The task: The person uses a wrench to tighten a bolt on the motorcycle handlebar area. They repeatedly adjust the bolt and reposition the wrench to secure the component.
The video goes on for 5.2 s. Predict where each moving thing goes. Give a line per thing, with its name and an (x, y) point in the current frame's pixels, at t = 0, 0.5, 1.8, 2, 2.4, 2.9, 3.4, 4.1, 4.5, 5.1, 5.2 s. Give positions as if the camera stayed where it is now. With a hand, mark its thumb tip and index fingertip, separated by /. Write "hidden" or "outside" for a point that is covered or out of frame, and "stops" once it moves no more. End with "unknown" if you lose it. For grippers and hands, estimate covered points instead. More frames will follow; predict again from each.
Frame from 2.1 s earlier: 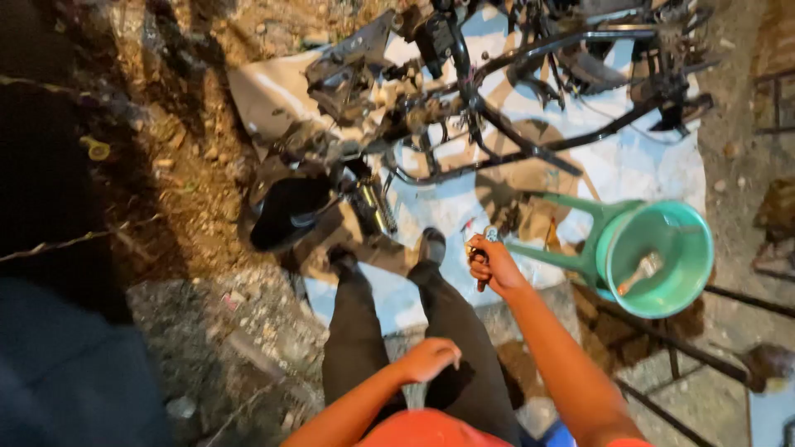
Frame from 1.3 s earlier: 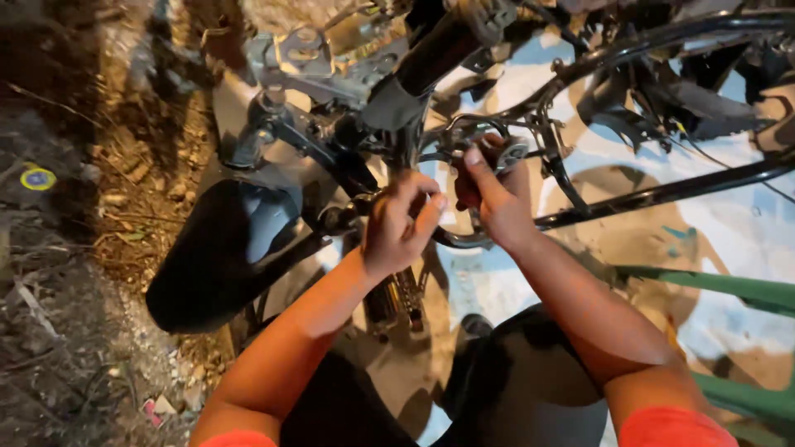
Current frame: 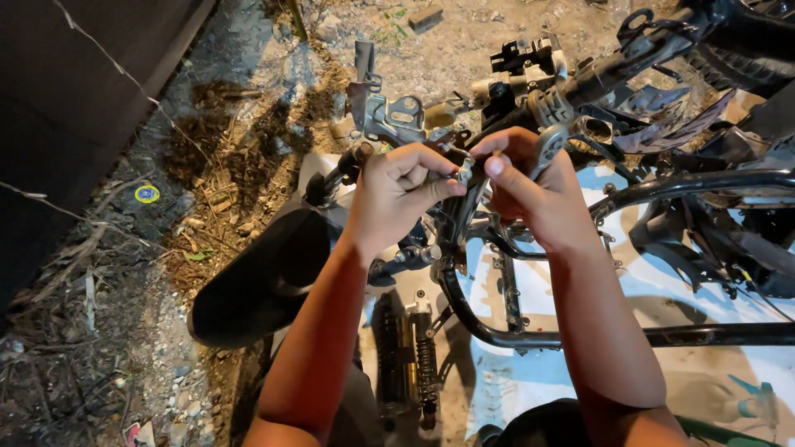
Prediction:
silver ratchet wrench: (545, 151) (522, 150) (507, 170) (508, 159) (513, 144) (506, 149) (502, 150) (501, 154) (500, 146) stops
bolt with bent wire clip: (465, 168) (462, 189) (440, 161) (442, 147) (445, 135) (441, 137) (440, 133) stops
left hand: (460, 188)/(450, 178) (451, 197)/(450, 182) (419, 181)/(419, 158) (430, 174)/(428, 161) (415, 156)/(416, 149) (426, 154)/(423, 138) (427, 147)/(426, 120) (428, 147)/(429, 119) (429, 155)/(427, 122) (435, 152)/(420, 123) (431, 150)/(419, 122)
right hand: (490, 160)/(481, 157) (474, 169)/(471, 177) (452, 173)/(459, 159) (451, 160)/(457, 149) (454, 143)/(460, 141) (453, 143)/(453, 141) (447, 143)/(447, 144) (451, 143)/(452, 144) (450, 137)/(453, 132) stops

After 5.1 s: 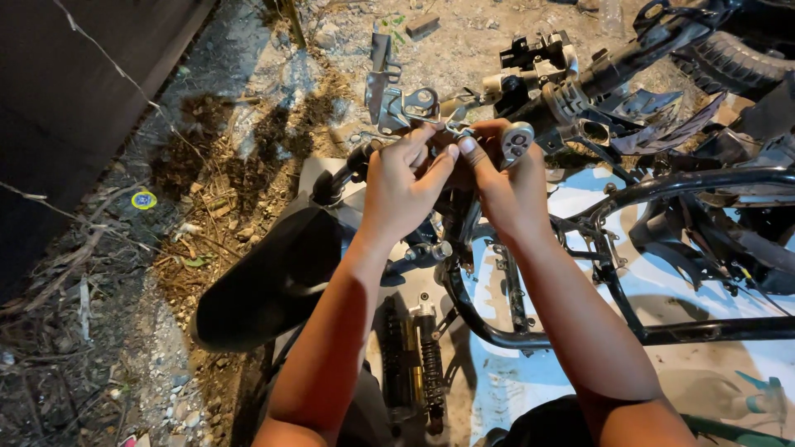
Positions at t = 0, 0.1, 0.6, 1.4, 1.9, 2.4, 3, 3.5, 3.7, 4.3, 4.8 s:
silver ratchet wrench: (514, 143) (520, 141) (518, 146) (510, 156) (524, 151) (536, 153) (662, 135) (669, 127) (656, 130) (650, 124) (658, 120)
bolt with bent wire clip: (456, 128) (458, 129) (454, 131) (460, 131) (464, 141) (471, 141) (582, 116) (598, 110) (582, 113) stops
left hand: (452, 152)/(436, 124) (448, 150)/(435, 123) (444, 146)/(441, 124) (452, 146)/(446, 133) (457, 151)/(454, 142) (448, 145)/(447, 139) (359, 119)/(383, 113) (331, 116)/(358, 107) (337, 114)/(361, 105) (358, 116)/(374, 110) (369, 120)/(374, 128)
right hand: (466, 142)/(467, 134) (465, 142)/(467, 134) (467, 143)/(467, 137) (472, 142)/(478, 129) (476, 134)/(474, 133) (460, 162)/(467, 145) (563, 130)/(584, 114) (588, 124)/(604, 108) (575, 129)/(585, 116) (566, 126)/(576, 115) (572, 127)/(577, 116)

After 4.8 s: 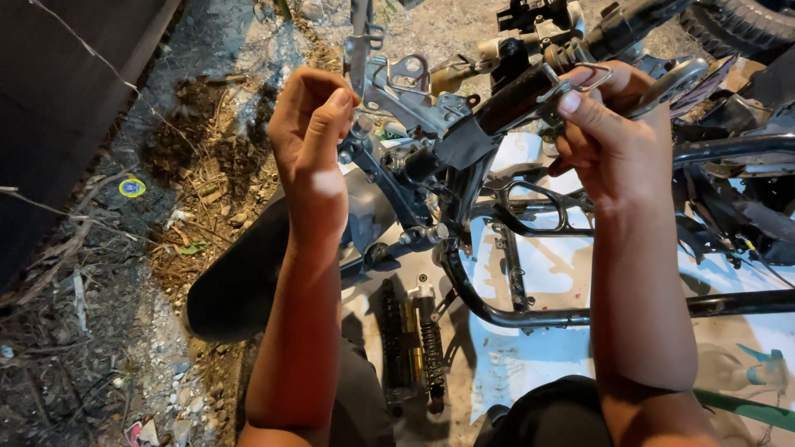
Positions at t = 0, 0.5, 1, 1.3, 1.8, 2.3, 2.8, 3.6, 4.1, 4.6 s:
silver ratchet wrench: (661, 91) (571, 123) (503, 134) (504, 134) (487, 137) (511, 118) (553, 110) (514, 129) (512, 132) (524, 126)
bolt with bent wire clip: (576, 81) (503, 116) (473, 109) (472, 107) (469, 105) (471, 107) (461, 107) (444, 105) (441, 110) (447, 107)
left hand: (344, 98)/(351, 107) (418, 131)/(413, 134) (438, 132)/(420, 129) (439, 132)/(420, 129) (438, 132)/(420, 130) (433, 133)/(417, 127) (415, 118)/(411, 103) (441, 123)/(428, 88) (446, 123)/(435, 94) (440, 123)/(428, 99)
right hand: (567, 101)/(573, 88) (498, 123)/(506, 112) (474, 119)/(480, 110) (477, 114)/(481, 105) (466, 110)/(478, 99) (472, 109)/(478, 108) (474, 115)/(477, 110) (459, 115)/(459, 110) stops

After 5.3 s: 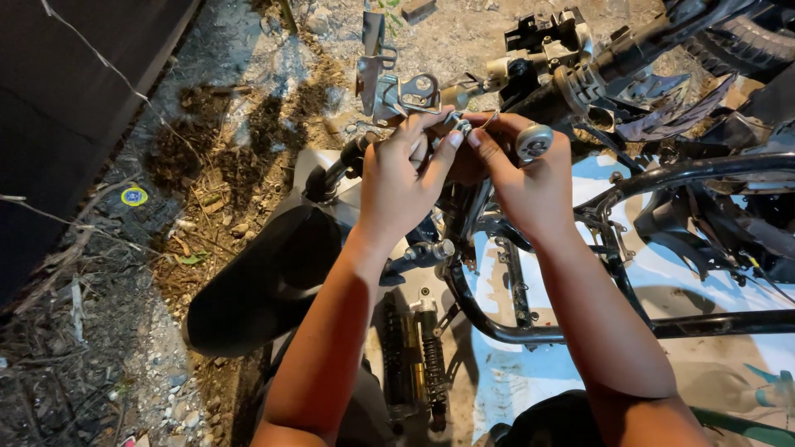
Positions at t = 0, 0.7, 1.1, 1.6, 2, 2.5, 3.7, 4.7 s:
silver ratchet wrench: (533, 144) (527, 151) (529, 147) (567, 114) (562, 112) (564, 122) (508, 157) (492, 162)
bolt with bent wire clip: (460, 123) (457, 124) (460, 131) (469, 130) (469, 129) (471, 128) (475, 128) (470, 132)
left hand: (454, 137)/(448, 109) (450, 139)/(439, 121) (453, 140)/(461, 119) (457, 134)/(461, 115) (457, 134)/(461, 111) (463, 130)/(466, 110) (455, 139)/(464, 111) (454, 139)/(461, 115)
right hand: (476, 134)/(468, 119) (474, 134)/(477, 126) (469, 135)/(475, 128) (534, 144)/(499, 116) (524, 132)/(513, 103) (537, 107)/(505, 146) (475, 140)/(486, 121) (483, 150)/(479, 122)

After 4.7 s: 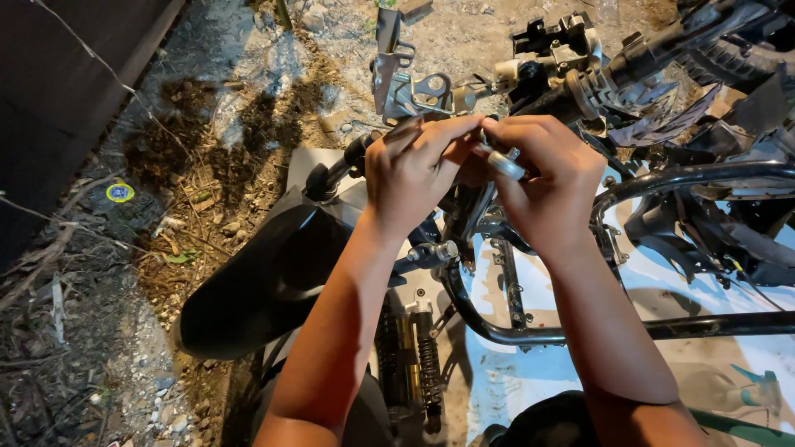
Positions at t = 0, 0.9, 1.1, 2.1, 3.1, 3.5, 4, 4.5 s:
silver ratchet wrench: (504, 164) (504, 183) (495, 182) (482, 177) (486, 166) stops
right hand: (494, 151)/(493, 123) (488, 158)/(489, 127) (483, 152)/(499, 135) (483, 158)/(501, 138) (475, 152)/(494, 143) (483, 150)/(500, 132) (479, 159)/(498, 145) (478, 148)/(498, 141)

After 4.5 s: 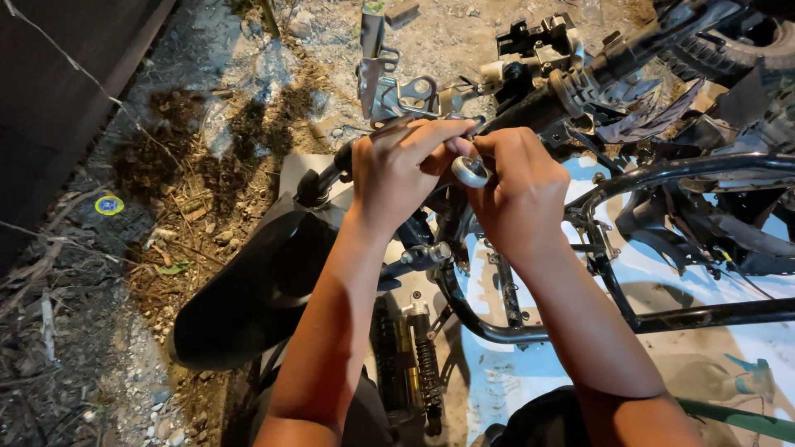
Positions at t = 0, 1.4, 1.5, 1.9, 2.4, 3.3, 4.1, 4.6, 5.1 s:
right hand: (463, 151)/(482, 144) (460, 154)/(478, 148) (460, 159)/(482, 148) (469, 159)/(483, 148) (467, 158)/(480, 145) (477, 162)/(483, 139) (460, 159)/(478, 148) stops

